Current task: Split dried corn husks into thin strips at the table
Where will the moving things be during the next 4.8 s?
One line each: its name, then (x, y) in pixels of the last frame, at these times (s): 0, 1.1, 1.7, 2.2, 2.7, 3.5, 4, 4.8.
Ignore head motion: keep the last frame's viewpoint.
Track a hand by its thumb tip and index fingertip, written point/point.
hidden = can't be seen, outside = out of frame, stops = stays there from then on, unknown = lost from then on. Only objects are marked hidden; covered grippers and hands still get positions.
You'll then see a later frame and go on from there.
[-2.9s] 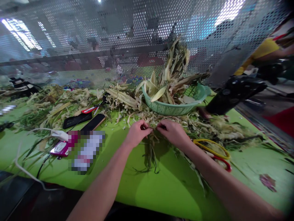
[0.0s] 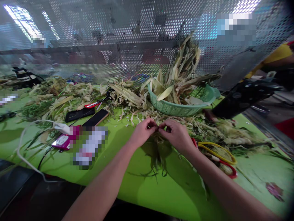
knotted corn husk strips: (157, 135) (156, 134) (157, 135) (157, 135) (157, 134) (156, 132) (157, 131) (154, 128)
left hand: (158, 128)/(157, 127) (156, 128)/(155, 126) (156, 131)/(155, 127) (154, 129)/(157, 127) (155, 129)/(156, 128) (155, 124)/(154, 125) (155, 121)/(154, 124) (151, 118)/(149, 121)

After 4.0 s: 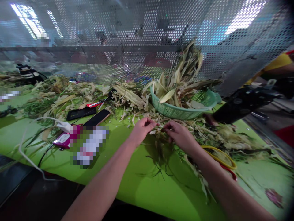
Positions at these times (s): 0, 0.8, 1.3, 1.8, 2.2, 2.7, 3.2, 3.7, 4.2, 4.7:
knotted corn husk strips: (158, 133) (156, 130) (157, 129) (159, 129) (158, 131) (157, 129) (158, 131) (160, 128) (161, 126) (157, 130)
left hand: (157, 123)/(156, 126) (153, 120)/(150, 123) (156, 119)/(155, 122) (161, 127)/(158, 127) (163, 129)/(159, 129) (162, 128)/(159, 123) (163, 131)/(157, 132) (158, 128)/(156, 124) (162, 125)/(158, 120) (163, 128)/(159, 125)
right hand: (164, 129)/(164, 130) (162, 128)/(161, 128) (158, 132)/(160, 134) (162, 127)/(162, 127) (163, 128)/(163, 131) (161, 126)/(165, 132) (160, 128)/(165, 134) (163, 124)/(163, 126) stops

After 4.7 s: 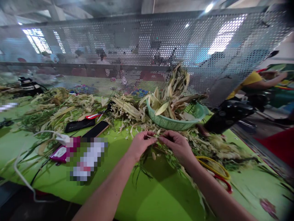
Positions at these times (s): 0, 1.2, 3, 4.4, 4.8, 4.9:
knotted corn husk strips: (154, 141) (145, 134) (146, 142) (151, 146) stops
red-handled scissors: (219, 180) (219, 180) (213, 164) (195, 167) (200, 165) (201, 166)
left hand: (159, 139)/(156, 136) (145, 127)/(141, 124) (155, 137)/(153, 133) (162, 147)/(161, 141) (160, 143)/(158, 138) (159, 141)/(156, 136)
right hand: (159, 137)/(162, 141) (150, 147)/(154, 149) (214, 165)/(206, 149) (184, 167)/(180, 150) (187, 167)/(184, 152) (189, 170)/(186, 149)

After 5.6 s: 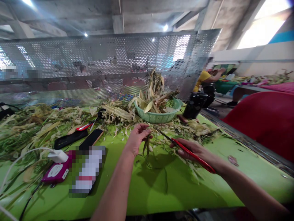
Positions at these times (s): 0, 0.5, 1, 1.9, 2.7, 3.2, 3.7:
knotted corn husk strips: (148, 137) (153, 138) (149, 137) (151, 133) (151, 130) stops
red-handled scissors: (185, 149) (183, 148) (184, 144) hidden (180, 155) hidden hidden
right hand: (177, 152)/(170, 144) (174, 149)/(168, 146) (174, 145)/(171, 143) (157, 135)/(158, 138) (156, 128)/(155, 129) (159, 125)/(158, 128) (156, 128)/(156, 129)

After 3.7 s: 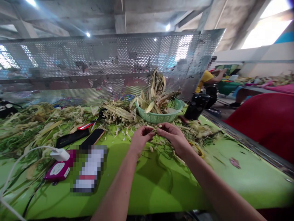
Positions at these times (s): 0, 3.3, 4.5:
knotted corn husk strips: (154, 130) (143, 126) (144, 126)
left hand: (157, 132)/(153, 130) (148, 128)/(143, 125) (149, 128)/(145, 126)
right hand: (157, 129)/(157, 129) (177, 147)/(175, 143) (177, 146)/(173, 145)

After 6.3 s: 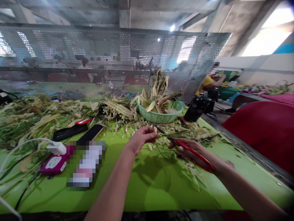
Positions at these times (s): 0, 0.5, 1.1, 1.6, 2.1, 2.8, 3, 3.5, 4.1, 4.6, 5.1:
knotted corn husk strips: (155, 131) (151, 128) (150, 129) (147, 126) (146, 129) (146, 129) (144, 129) (142, 125) (147, 130) stops
red-handled scissors: (188, 149) (178, 146) (185, 151) stops
narrow green husk strip: hidden hidden hidden hidden (157, 140) (154, 140) (154, 139) (147, 138) (152, 136) stops
left hand: (159, 134)/(156, 132) (155, 130)/(152, 129) (154, 130)/(151, 130) (150, 128)/(149, 125) (150, 131)/(149, 129) (152, 129)/(148, 130) (149, 129)/(146, 129) (144, 124)/(143, 124) (150, 133)/(149, 132) (150, 135)/(151, 132) (152, 132)/(151, 133)
right hand: (176, 147)/(170, 149) (179, 142)/(176, 134) (159, 127)/(159, 131) (167, 123)/(163, 120) (159, 137)/(160, 139) (158, 137)/(156, 137) (156, 136)/(153, 136) (148, 137)/(149, 137) (152, 132)/(154, 134) (153, 133)/(154, 134) (151, 135)/(154, 137)

